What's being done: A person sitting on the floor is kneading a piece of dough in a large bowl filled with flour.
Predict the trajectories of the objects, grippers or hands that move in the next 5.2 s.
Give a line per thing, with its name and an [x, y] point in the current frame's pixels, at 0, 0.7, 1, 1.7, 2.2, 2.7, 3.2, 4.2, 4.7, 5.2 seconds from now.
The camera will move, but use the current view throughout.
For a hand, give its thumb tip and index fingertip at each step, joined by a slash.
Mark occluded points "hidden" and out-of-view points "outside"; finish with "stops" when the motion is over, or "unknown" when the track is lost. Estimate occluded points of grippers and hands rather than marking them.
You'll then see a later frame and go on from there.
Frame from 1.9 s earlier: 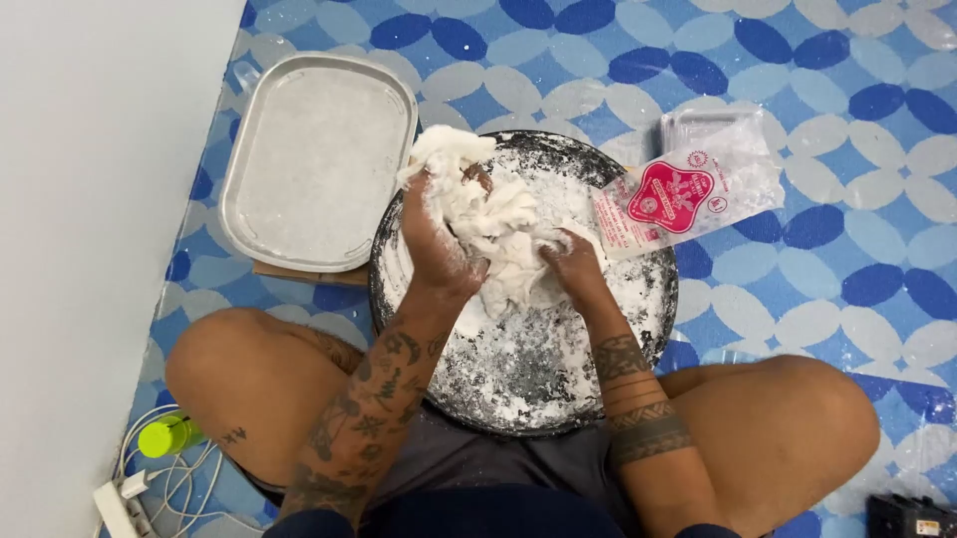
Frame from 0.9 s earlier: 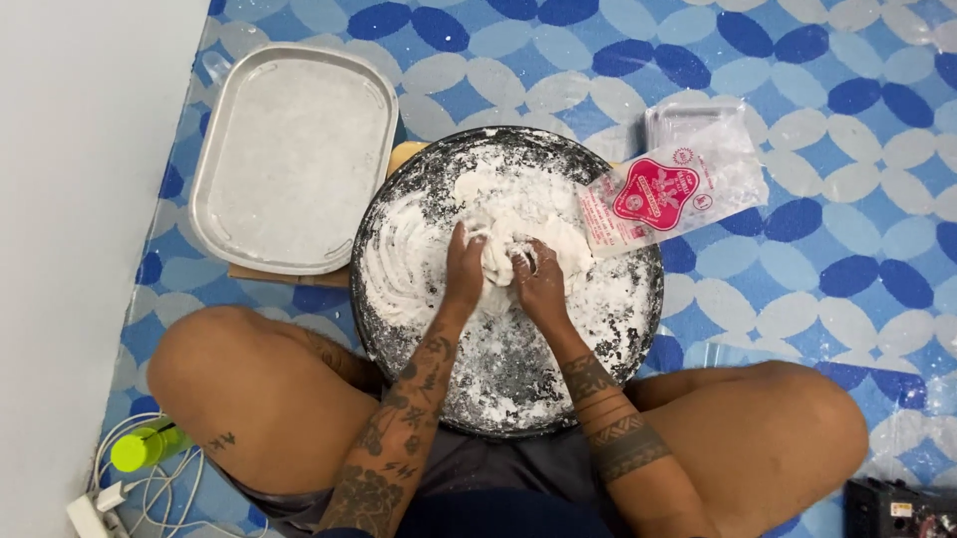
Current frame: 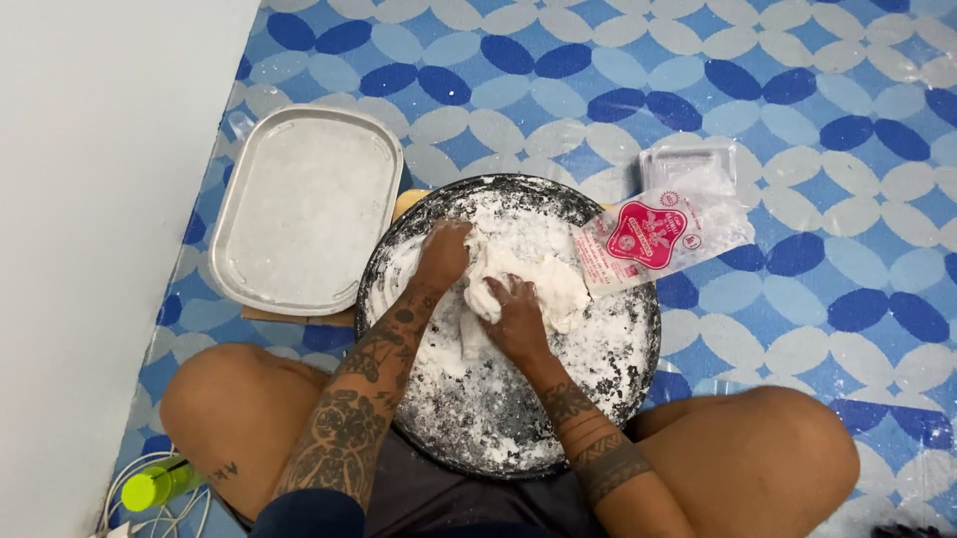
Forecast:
white dough: [526, 287] [507, 284] [510, 290] [504, 290] [510, 291] [508, 296] [514, 299] [516, 291] [494, 292] [494, 299]
left hand: [466, 248]/[468, 230] [480, 294]/[476, 267] [513, 281]/[487, 265] [487, 288]/[456, 256] [493, 319]/[490, 298] [482, 328]/[487, 290] [481, 322]/[488, 296] [492, 299]/[489, 279] [487, 278]/[449, 256] [482, 276]/[463, 269]
right hand: [478, 322]/[484, 280] [525, 284]/[544, 247] [487, 322]/[525, 271] [499, 323]/[504, 289] [498, 308]/[512, 281] [503, 312]/[508, 291] [511, 332]/[505, 314] [544, 286]/[559, 283] [512, 265]/[518, 273] [496, 318]/[496, 293]

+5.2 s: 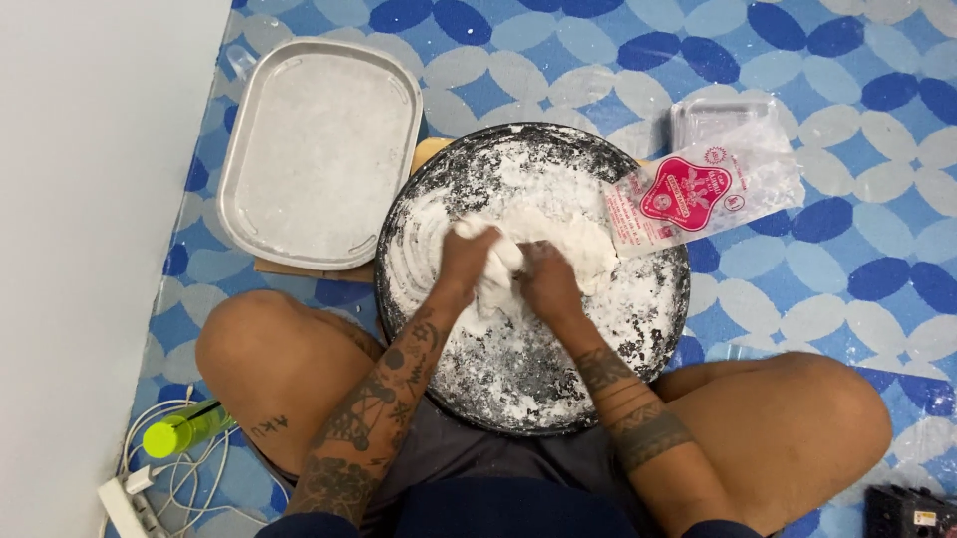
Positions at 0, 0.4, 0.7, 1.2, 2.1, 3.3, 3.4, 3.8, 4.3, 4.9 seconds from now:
white dough: [516, 257] [539, 257] [552, 254] [561, 251] [539, 251] [520, 241] [516, 240] [546, 242] [551, 236] [536, 242]
left hand: [507, 232]/[485, 225] [528, 282]/[519, 253] [527, 283]/[516, 250] [524, 275]/[499, 246] [511, 238]/[531, 238] [457, 224]/[451, 221] [467, 216]/[454, 223] [546, 259]/[503, 244] [545, 266]/[496, 226] [519, 252]/[511, 235]
right hand: [517, 277]/[517, 251] [544, 257]/[561, 229] [585, 260]/[591, 229] [618, 252]/[646, 219] [520, 270]/[560, 232] [513, 259]/[548, 222] [518, 273]/[537, 232] [558, 243]/[559, 247] [593, 224]/[599, 223] [568, 253]/[543, 255]

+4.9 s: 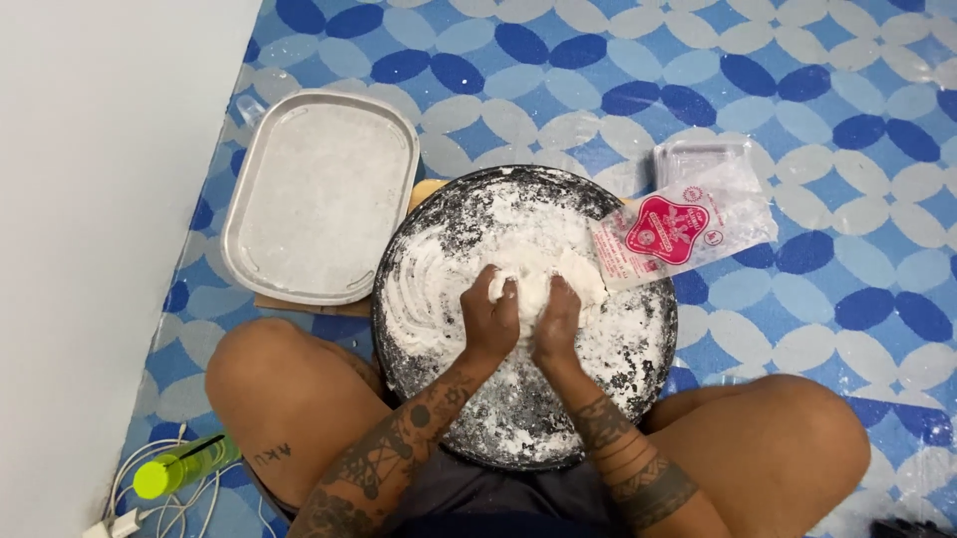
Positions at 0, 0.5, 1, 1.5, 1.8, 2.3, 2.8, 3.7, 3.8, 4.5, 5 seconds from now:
white dough: [529, 278] [515, 280] [523, 276] [530, 294] [504, 283] [539, 280] [528, 295] [522, 290] [524, 290] [530, 284] [516, 279]
left hand: [512, 287]/[506, 271] [432, 256]/[450, 258] [533, 294]/[479, 251] [502, 263]/[515, 288] [434, 237]/[454, 257] [520, 276]/[493, 259] [504, 266]/[520, 292] [497, 272]/[514, 289] [505, 270]/[519, 300] [506, 271]/[493, 261] [494, 270]/[478, 264]
right hand: [560, 288]/[536, 291] [599, 256]/[586, 249] [532, 277]/[543, 281] [576, 268]/[535, 261] [530, 268]/[538, 257] [571, 262]/[560, 284] [543, 267]/[531, 260] [539, 279]/[516, 296] [547, 277]/[528, 305] [562, 257]/[555, 259] [539, 292]/[528, 264]

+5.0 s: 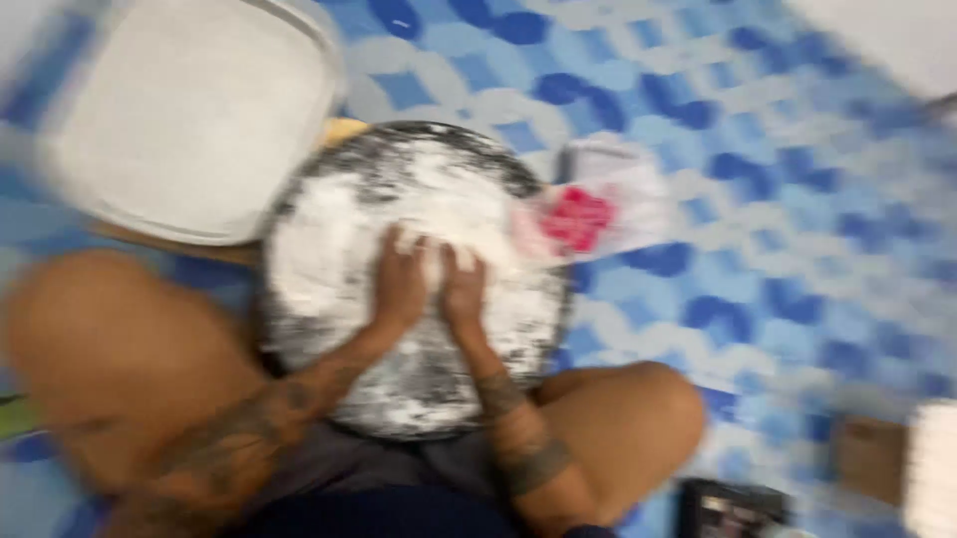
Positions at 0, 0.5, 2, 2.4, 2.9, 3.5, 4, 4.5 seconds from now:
white dough: [438, 251] [466, 259] [467, 259] [455, 273] [450, 253] [470, 265] [449, 247] [447, 261]
left hand: [420, 238]/[401, 228] [442, 245]/[418, 237] [432, 252]/[406, 225] [429, 249]/[435, 261] [355, 202]/[373, 212] [476, 276]/[441, 227] [445, 244]/[389, 214] [426, 222]/[423, 227]
right hand: [457, 268]/[452, 237] [462, 247]/[461, 245] [482, 241]/[500, 252] [483, 249]/[461, 247] [587, 221]/[544, 199] [509, 250]/[493, 246] [442, 251]/[471, 233] [460, 230]/[445, 247]

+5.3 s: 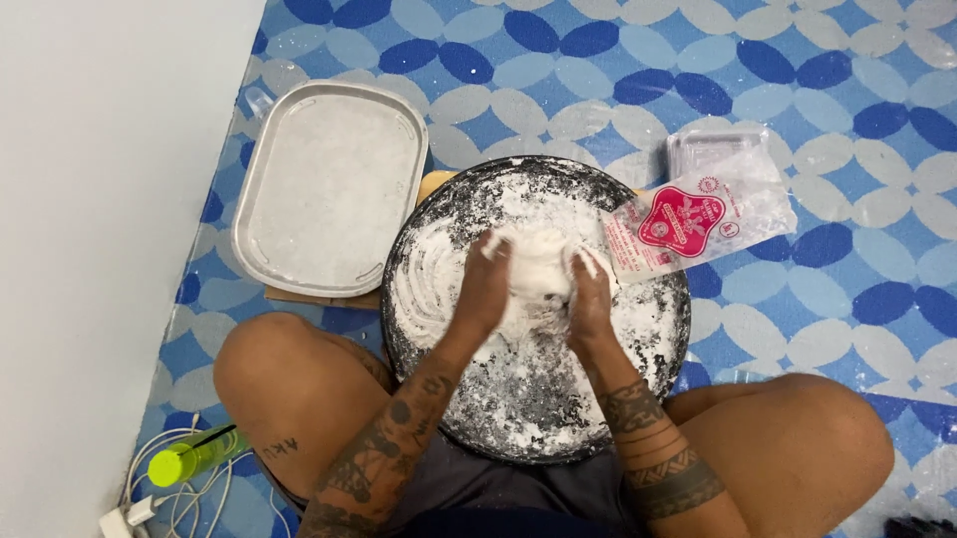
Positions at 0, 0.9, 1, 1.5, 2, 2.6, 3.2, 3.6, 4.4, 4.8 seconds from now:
white dough: [538, 269] [539, 277] [543, 280] [538, 285] [552, 277] [538, 294] [550, 283] [530, 282] [524, 282] [545, 282]
left hand: [511, 237]/[492, 234] [518, 280]/[528, 305] [530, 281]/[525, 269] [528, 255]/[504, 266] [556, 293]/[554, 253] [521, 261]/[528, 291] [534, 293]/[527, 262] [507, 260]/[501, 260] [496, 248]/[474, 250] [541, 266]/[517, 257]
right hand: [577, 252]/[585, 259] [563, 294]/[554, 281] [559, 274]/[546, 266] [552, 281]/[562, 256] [580, 266]/[562, 263] [557, 275]/[539, 274] [571, 254]/[585, 260] [532, 286]/[545, 275] [588, 261]/[556, 262] [567, 265]/[550, 264]

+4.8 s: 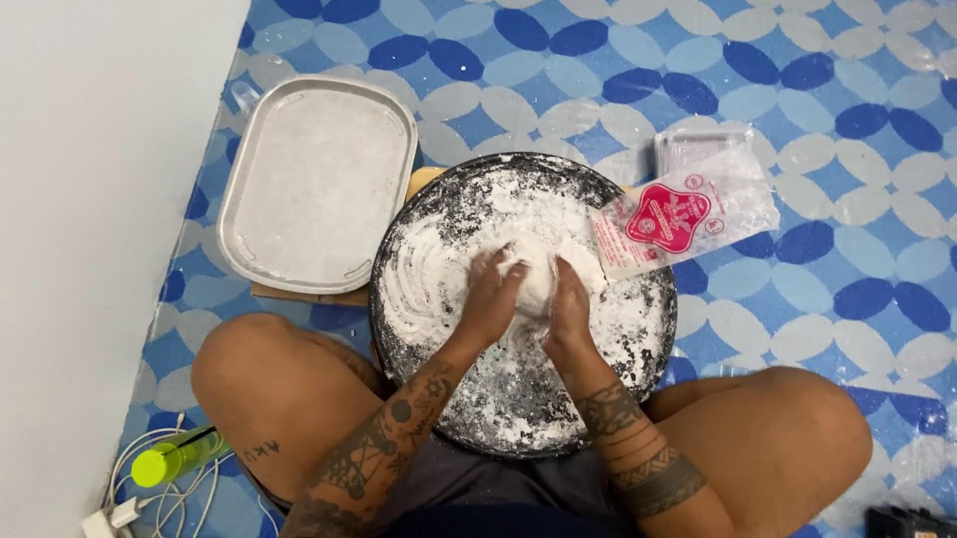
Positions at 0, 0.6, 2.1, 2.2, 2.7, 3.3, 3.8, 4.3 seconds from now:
white dough: [535, 276] [522, 282] [525, 271] [519, 264] [512, 277] [507, 275] [530, 253] [510, 267]
left hand: [531, 261]/[507, 252] [489, 230]/[499, 249] [507, 262]/[490, 243] [471, 238]/[449, 228] [468, 279]/[446, 280] [454, 283]/[448, 283] [445, 269]/[441, 269] [461, 259]/[447, 256]
right hand: [557, 260]/[541, 259] [580, 231]/[528, 231] [613, 234]/[581, 235] [583, 228]/[609, 231] [509, 338]/[522, 246] [515, 313]/[519, 262] [566, 247]/[585, 220] [529, 304]/[542, 265]

